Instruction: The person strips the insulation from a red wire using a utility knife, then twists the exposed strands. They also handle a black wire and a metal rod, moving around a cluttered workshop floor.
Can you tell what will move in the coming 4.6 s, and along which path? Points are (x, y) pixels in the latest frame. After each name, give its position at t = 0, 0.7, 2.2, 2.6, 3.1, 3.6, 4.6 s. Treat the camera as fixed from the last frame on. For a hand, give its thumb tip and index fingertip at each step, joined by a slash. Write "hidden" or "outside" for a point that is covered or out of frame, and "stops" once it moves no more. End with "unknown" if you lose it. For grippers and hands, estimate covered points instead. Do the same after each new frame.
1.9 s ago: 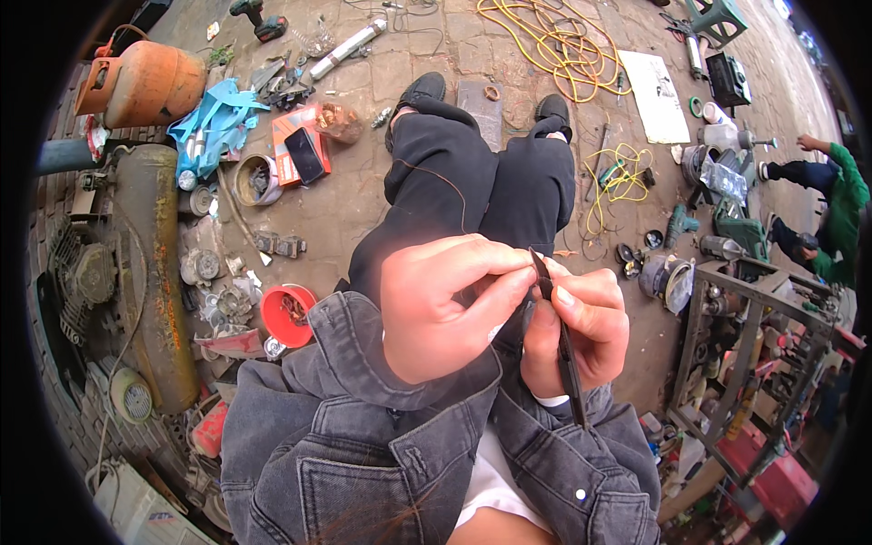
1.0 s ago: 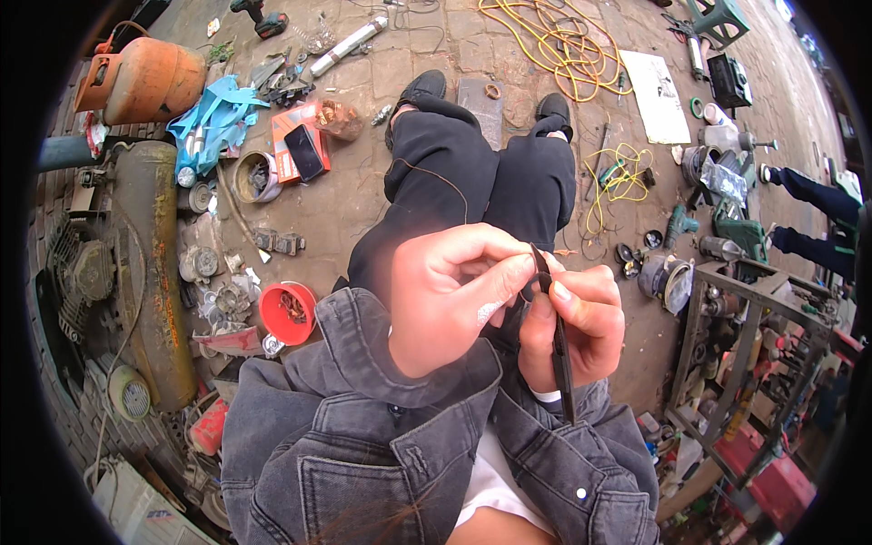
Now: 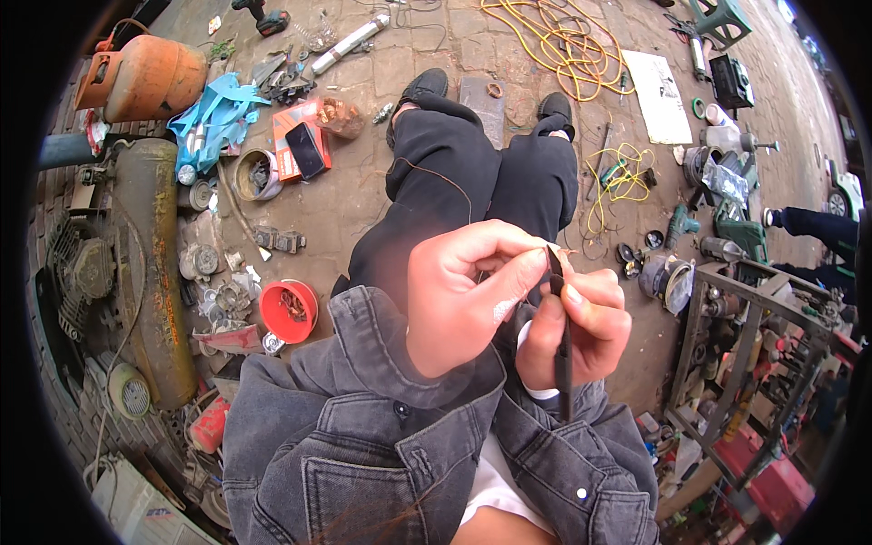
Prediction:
black utility knife: (561, 335) (569, 335) (557, 296) (601, 293) (602, 301) (558, 282) outside
thin red wire: (462, 192) (463, 191) hidden hidden hidden (497, 273) hidden
left hand: (537, 258)/(545, 258) (544, 260)/(548, 258) (528, 208)/(534, 212) (561, 215)/(585, 204) (576, 213)/(579, 213) (498, 183)/(502, 204) (476, 313)/(477, 318)
right hand: (541, 300)/(566, 300) (538, 296)/(557, 295) (545, 264)/(557, 245) (596, 252)/(600, 249) (588, 256)/(601, 257) (540, 223)/(555, 227) outside

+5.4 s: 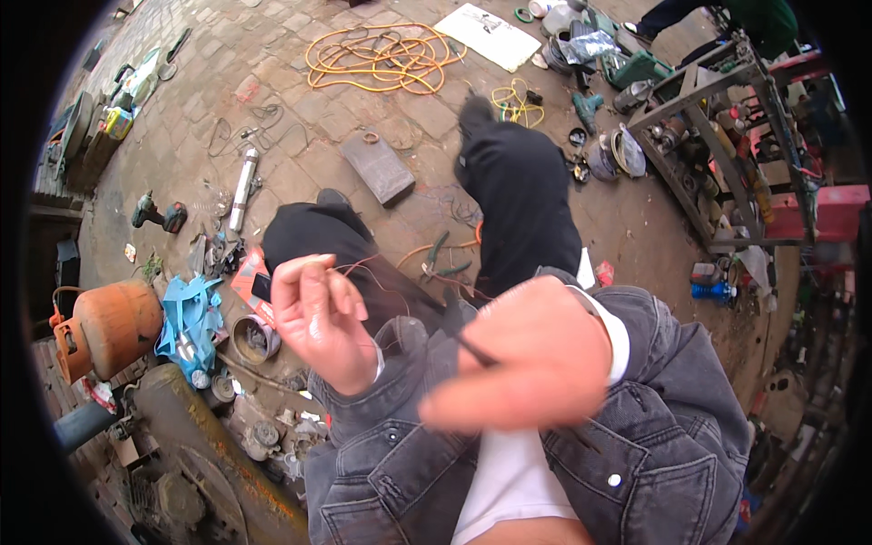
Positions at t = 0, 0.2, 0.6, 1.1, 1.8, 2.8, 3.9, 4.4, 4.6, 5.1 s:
black utility knife: (484, 357) (462, 283) (464, 98) (414, 118) hidden hidden hidden hidden hidden hidden
thin red wire: (365, 267) (309, 217) (340, 132) hidden hidden (765, 45) (741, 59) (702, 40) (704, 42) (712, 52)
left hand: (303, 268)/(317, 265) (197, 263)/(208, 252) (307, 111)/(314, 117) (344, 124)/(345, 125) (443, 69)/(455, 75) outside/(740, 9) (722, 97)/(728, 97) (668, 66)/(675, 67) (673, 69)/(680, 70) (676, 80)/(683, 82)
right hand: (467, 407)/(419, 398) (415, 254)/(391, 233) (459, 89)/(465, 81) (420, 138)/(413, 132) (533, 124)/(522, 134) (782, 87)/(775, 83) (751, 27)/(745, 25) (714, 21)/(709, 21) (715, 24)/(709, 23) (724, 30)/(720, 30)

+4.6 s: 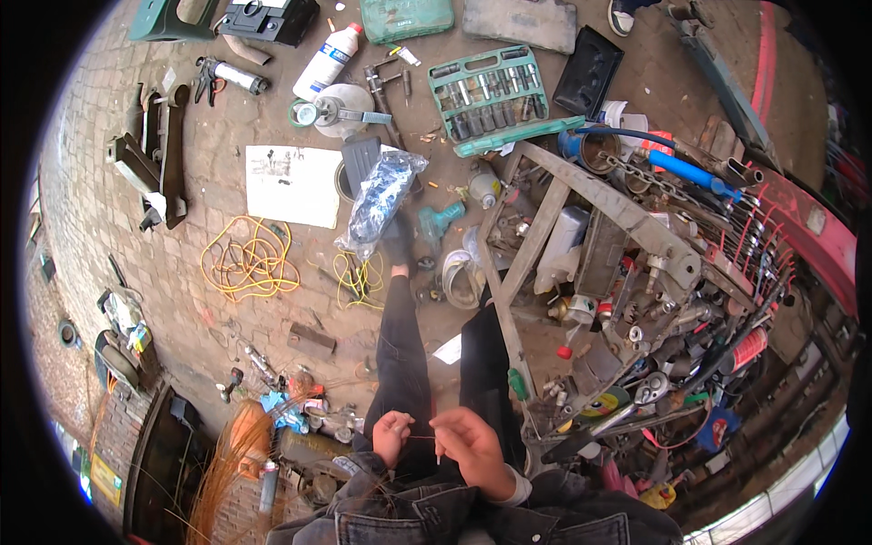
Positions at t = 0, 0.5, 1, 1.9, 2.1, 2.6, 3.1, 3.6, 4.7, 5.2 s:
thin red wire: (420, 436) (431, 441) (437, 443) (446, 453) (463, 460) (487, 466) (454, 429) (461, 430) (460, 440) hidden
left hand: (406, 416)/(409, 422) (414, 415)/(417, 423) (421, 416)/(424, 422) (432, 416)/(434, 420) (437, 414)/(439, 421) (431, 410)/(432, 417) (427, 412)/(427, 419) (435, 423)/(435, 430) (440, 428)/(441, 434) (465, 408)/(471, 407)
right hand: (439, 433)/(432, 425) (453, 446)/(447, 439) (464, 451)/(459, 444) (468, 490)/(462, 481) (504, 493)/(502, 483) (560, 504)/(561, 497) (658, 432)/(664, 424) (630, 430)/(643, 416) (601, 409)/(607, 403) (647, 398)/(667, 386)

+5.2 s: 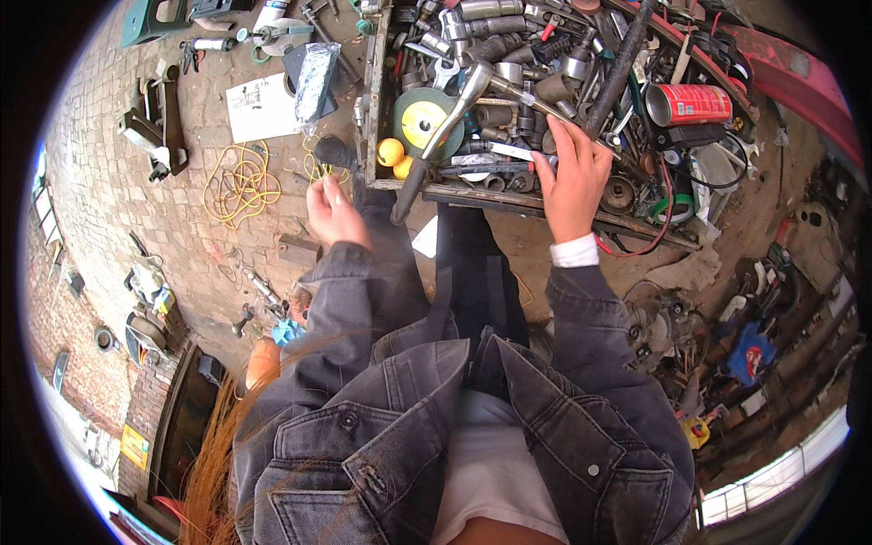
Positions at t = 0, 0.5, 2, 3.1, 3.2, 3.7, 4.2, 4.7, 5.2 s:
long-handled hammer: (605, 95) (636, 127) (679, 148) (649, 80) (648, 80) (646, 100) (625, 221) (569, 233) (559, 216)
left hand: (326, 178)/(335, 181) (337, 140)/(342, 138) (342, 130)/(348, 130) (334, 132)/(334, 130) (334, 132)/(336, 131) (336, 132)/(341, 131) (315, 162)/(327, 161) (310, 192)/(322, 192) (307, 202)/(319, 203)
right hand: (542, 153)/(555, 123) (631, 196)/(647, 174) (585, 239)/(552, 181) (636, 132)/(650, 132) (647, 131)/(650, 130) (621, 149)/(636, 140) (588, 247)/(598, 232) (536, 284)/(548, 270) (525, 259)/(538, 249)

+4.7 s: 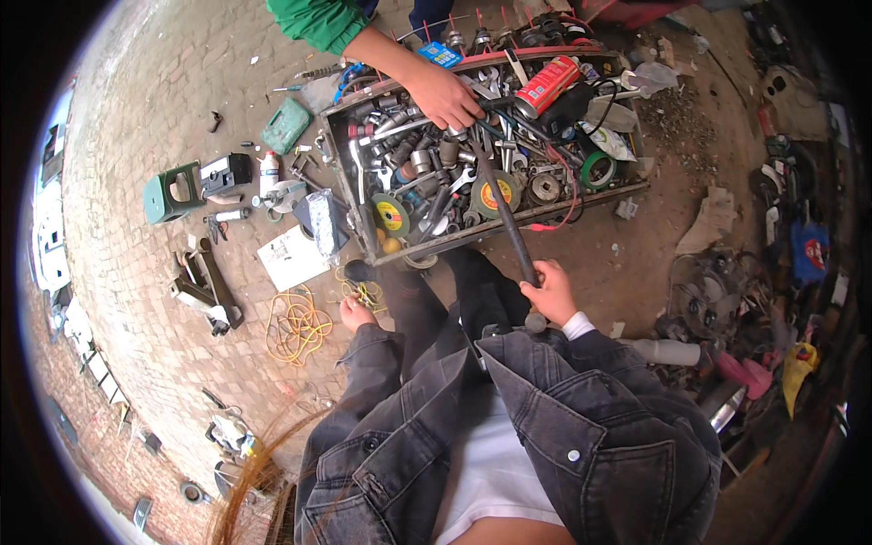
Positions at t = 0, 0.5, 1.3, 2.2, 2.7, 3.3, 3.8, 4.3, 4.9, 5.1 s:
long-handled hammer: (512, 232) (503, 229) (509, 198) (527, 189) (412, 175) stops
ratchet wrench with long extension bar: (402, 128) (402, 128) (402, 128) (402, 128) (402, 128) (407, 122) (350, 141) (326, 194) (344, 179) (345, 182)
left hand: (346, 295)/(355, 293) (347, 303)/(356, 302) (353, 301)/(362, 301) (358, 282)/(368, 282) (381, 274)/(390, 276) (361, 300)/(371, 300) (302, 257)/(316, 257) (296, 251)/(309, 248) (321, 228)/(327, 238) (321, 230)/(326, 242)
right hand: (522, 285)/(527, 271) (506, 272)/(514, 261) (481, 241)/(493, 231) (475, 243)/(491, 217) (458, 187)/(466, 178) (472, 90)/(448, 102) (436, 82)/(422, 127) (374, 96)/(376, 155) (309, 102)/(297, 111) (311, 104)/(293, 110)

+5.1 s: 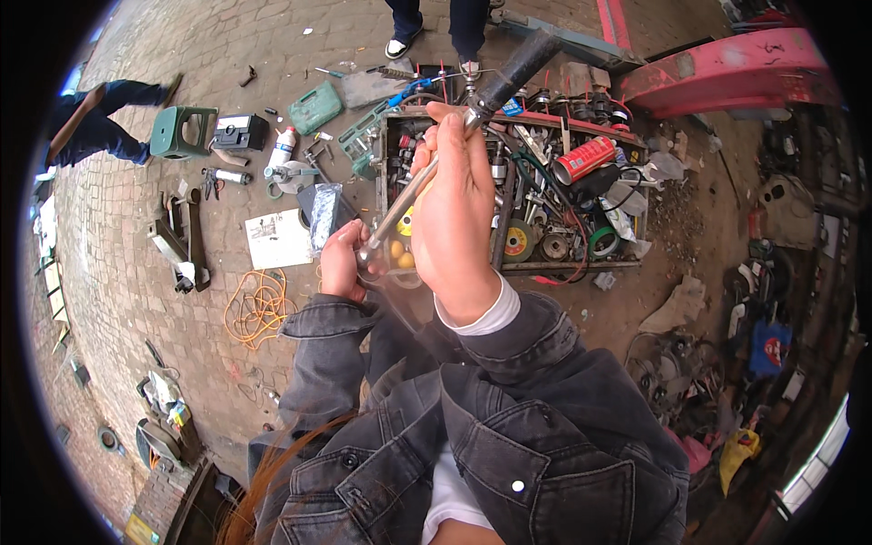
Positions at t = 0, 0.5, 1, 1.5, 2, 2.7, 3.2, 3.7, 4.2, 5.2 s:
long-handled hammer: (505, 211) (505, 211) (501, 236) (490, 227) (448, 192) (450, 170) (446, 217) stops
ratchet wrench with long extension bar: (413, 191) (348, 229) (359, 231) (386, 223) (389, 217) (404, 210) (398, 219) stops
red spray can: (585, 159) (585, 159) (585, 159) (585, 159) (585, 159) (585, 159) (598, 153) (564, 167) (490, 217) (488, 199)
black device with hose: (595, 184) (595, 184) (595, 184) (595, 184) (595, 184) (595, 184) (595, 184) (595, 184) (595, 184) (532, 184)
left hand: (358, 226)/(362, 239) (309, 270)/(316, 282) (325, 278)/(336, 283) (353, 269)/(362, 273) (349, 262)/(361, 267) (389, 276)/(390, 279) (348, 309)/(347, 318) (313, 338)/(309, 343) (345, 320)/(347, 327) (126, 124)/(156, 91)
right hand: (459, 118)/(431, 112) (425, 211)/(437, 193) (490, 248)/(507, 254) (481, 236)/(488, 243) (433, 209)/(445, 220) (435, 189)/(446, 186) (546, 144)/(577, 141) (573, 142)/(607, 144) (474, 197)/(497, 162) (508, 207)/(547, 184)

